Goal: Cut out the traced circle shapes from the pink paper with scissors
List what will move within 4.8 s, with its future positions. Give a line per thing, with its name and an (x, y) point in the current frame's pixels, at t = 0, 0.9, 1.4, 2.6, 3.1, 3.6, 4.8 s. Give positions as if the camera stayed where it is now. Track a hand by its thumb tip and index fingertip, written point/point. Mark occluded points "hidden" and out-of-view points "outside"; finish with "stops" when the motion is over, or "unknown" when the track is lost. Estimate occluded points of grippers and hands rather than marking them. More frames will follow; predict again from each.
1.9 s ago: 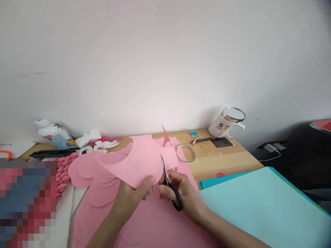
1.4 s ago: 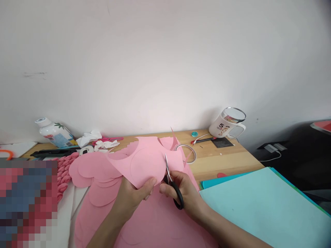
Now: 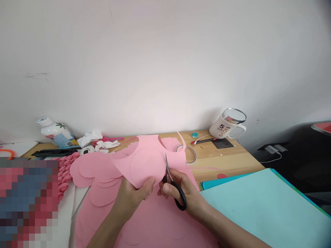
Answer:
left hand: (154, 179)/(147, 191) (153, 180)/(147, 185) (153, 180)/(147, 186) (150, 176)/(142, 186) (149, 174)/(144, 182) (147, 169)/(143, 182) (157, 178)/(150, 194)
right hand: (162, 185)/(163, 187) (160, 186)/(169, 188) (160, 186)/(165, 188) (160, 182)/(166, 190) (160, 184)/(168, 191) (159, 186)/(167, 195) (157, 192)/(160, 191)

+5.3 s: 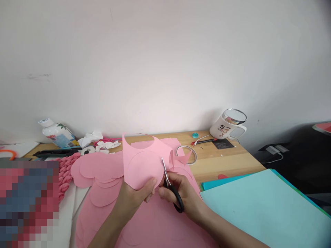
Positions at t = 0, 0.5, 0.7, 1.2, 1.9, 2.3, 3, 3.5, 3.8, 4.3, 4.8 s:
left hand: (155, 180)/(147, 194) (154, 179)/(146, 195) (153, 178)/(146, 193) (150, 173)/(144, 182) (158, 179)/(152, 186) (158, 181)/(151, 187) (154, 179)/(148, 190) (155, 178)/(147, 193) (153, 178)/(143, 195) (154, 177)/(147, 190) (158, 180)/(150, 184)

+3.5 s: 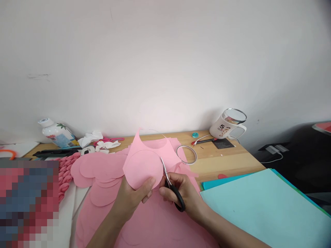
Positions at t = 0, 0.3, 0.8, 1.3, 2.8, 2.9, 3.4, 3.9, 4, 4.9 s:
left hand: (155, 178)/(147, 192) (154, 177)/(143, 194) (155, 176)/(148, 189) (158, 180)/(150, 183) (153, 179)/(149, 179) (153, 179)/(148, 180) (152, 176)/(146, 183) (158, 180)/(152, 189) (160, 181)/(156, 182) (159, 182)/(156, 177)
right hand: (157, 190)/(166, 194) (157, 190)/(167, 195) (157, 191)/(166, 193) (157, 194)/(163, 188) (160, 191)/(165, 194) (160, 190)/(164, 194) (158, 189)/(166, 196) (158, 192)/(161, 191) (158, 192)/(164, 191) (157, 201)/(165, 192)

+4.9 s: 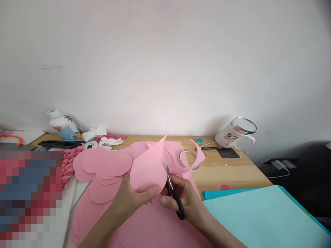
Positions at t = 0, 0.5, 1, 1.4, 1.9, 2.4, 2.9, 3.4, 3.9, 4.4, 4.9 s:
left hand: (161, 185)/(158, 179) (161, 185)/(157, 185) (160, 185)/(157, 179) (161, 186)/(157, 179) (161, 185)/(158, 179) (160, 187)/(157, 182) (159, 185)/(156, 183) (155, 182)/(145, 195) (152, 174)/(143, 184) (160, 180)/(154, 195) (160, 185)/(158, 177)
right hand: (158, 205)/(166, 196) (158, 206)/(167, 197) (158, 206)/(169, 197) (159, 205)/(167, 197) (160, 201)/(166, 198) (160, 196)/(164, 199) (160, 195)/(165, 196) (158, 194)/(165, 199) (157, 197)/(166, 203) (157, 195)/(165, 201) (157, 202)/(163, 194)

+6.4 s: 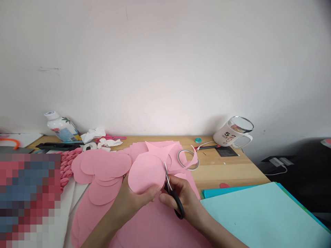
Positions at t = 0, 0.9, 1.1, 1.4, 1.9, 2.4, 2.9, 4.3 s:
left hand: (158, 185)/(154, 188) (158, 185)/(154, 180) (157, 184)/(154, 182) (155, 179)/(148, 193) (160, 182)/(155, 189) (160, 183)/(155, 190) (159, 183)/(156, 185) (157, 178)/(150, 198)
right hand: (157, 201)/(164, 195) (157, 197)/(165, 197) (158, 196)/(167, 198) (157, 194)/(167, 201) (157, 199)/(164, 194) (157, 199)/(166, 195) (158, 199)/(166, 196) (158, 194)/(167, 198)

